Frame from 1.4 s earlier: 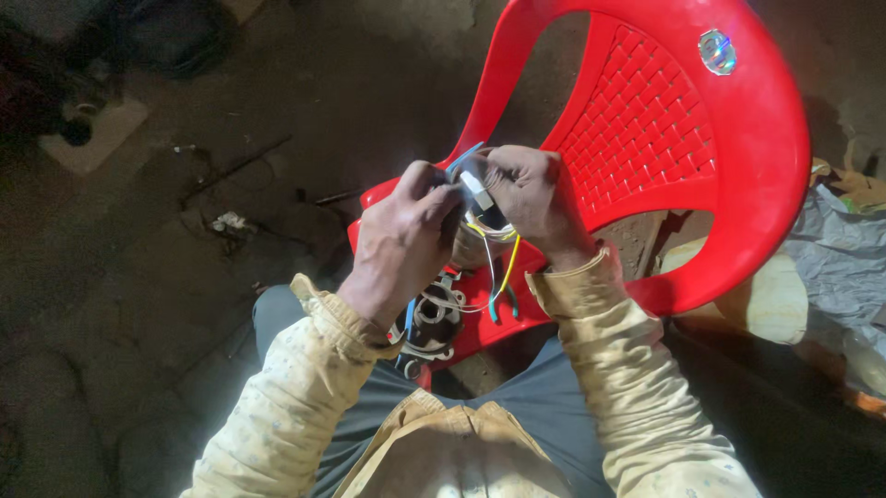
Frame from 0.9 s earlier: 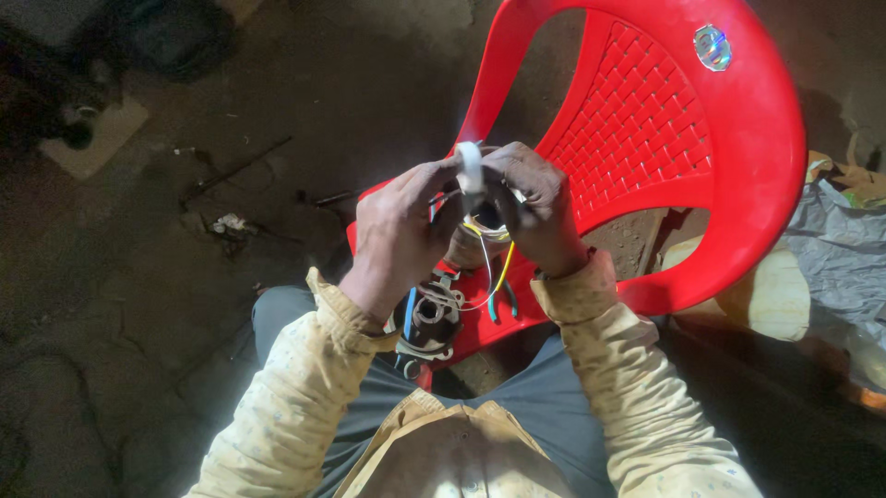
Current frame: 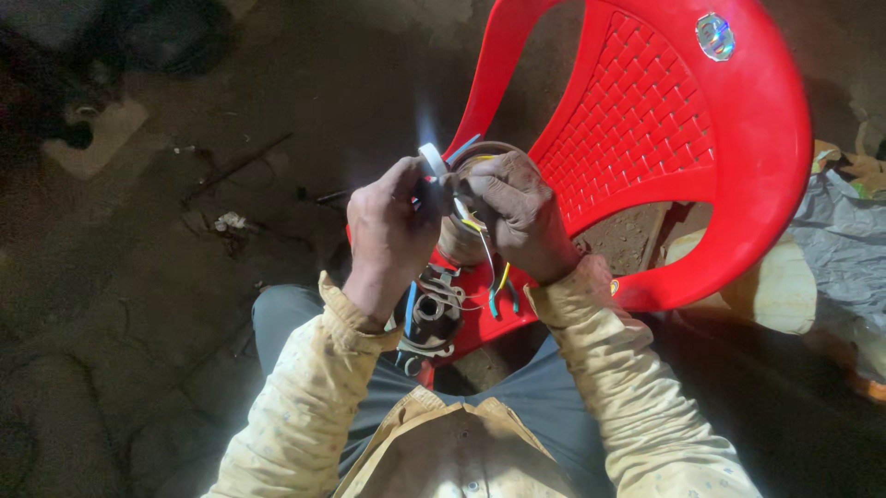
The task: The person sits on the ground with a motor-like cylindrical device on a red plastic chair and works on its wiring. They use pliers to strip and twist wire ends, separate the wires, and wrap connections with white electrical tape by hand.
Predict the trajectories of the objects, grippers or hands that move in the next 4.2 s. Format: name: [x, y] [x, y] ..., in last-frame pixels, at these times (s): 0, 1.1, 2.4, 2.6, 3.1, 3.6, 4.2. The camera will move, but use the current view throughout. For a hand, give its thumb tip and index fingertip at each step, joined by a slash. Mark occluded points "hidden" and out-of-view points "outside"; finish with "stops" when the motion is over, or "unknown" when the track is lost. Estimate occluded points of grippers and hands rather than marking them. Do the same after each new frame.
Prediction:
roll of white electrical tape: [433, 162] hidden hidden [464, 216] [494, 161] [588, 156] [487, 290]
blue insulated wire: [461, 151] [455, 159] [457, 156] [456, 160] [448, 158] [441, 163] [437, 170]
left hand: [445, 182]/[433, 179] [445, 164]/[429, 156] [442, 188]/[432, 175] [442, 209]/[451, 192] [467, 208]/[467, 195] [441, 225]/[441, 213] [436, 224]/[422, 207]
right hand: [469, 201]/[465, 180] [467, 208]/[461, 181] [469, 214]/[467, 192] [477, 197]/[477, 179] [478, 171]/[471, 152] [555, 174]/[540, 172] [473, 289]/[477, 277]

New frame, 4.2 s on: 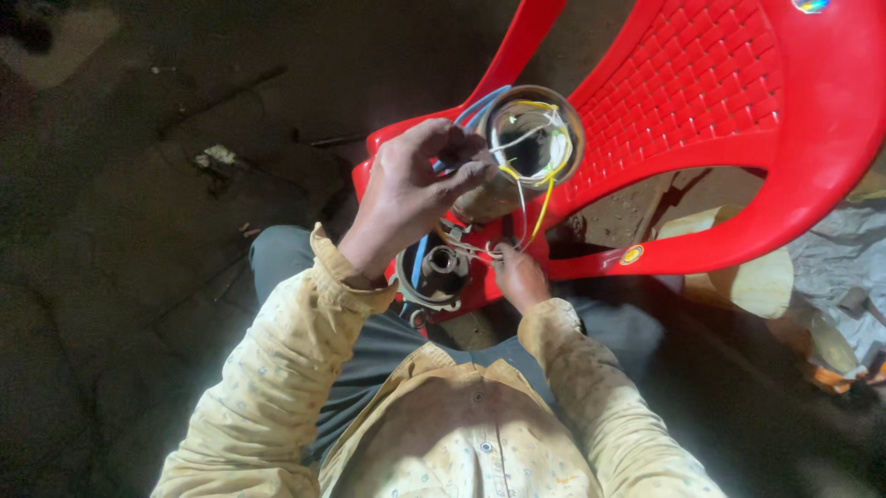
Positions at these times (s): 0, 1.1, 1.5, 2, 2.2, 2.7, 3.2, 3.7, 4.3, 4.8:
dark gray strip of rubber tape: hidden [376, 204] [366, 266] [358, 275] [352, 269] [316, 254] [325, 298] [326, 300] [327, 303] [337, 309]
blue insulated wire: [473, 112] [463, 137] stops
left hand: [475, 166]/[461, 146] [347, 256]/[367, 260] [365, 272]/[373, 269] [356, 281]/[362, 274] [344, 273]/[356, 269] [307, 260]/[320, 258] [331, 304]/[329, 286] [344, 291]/[329, 294] [327, 315]/[320, 300] [330, 321]/[316, 312]
right hand: [482, 247]/[487, 236] [391, 218]/[393, 191] [408, 281]/[398, 261] [399, 295]/[407, 286] [375, 301]/[383, 303] [346, 281]/[335, 248] [350, 286]/[346, 278] [358, 280]/[347, 274] [359, 286]/[352, 290] [350, 309]/[347, 313]

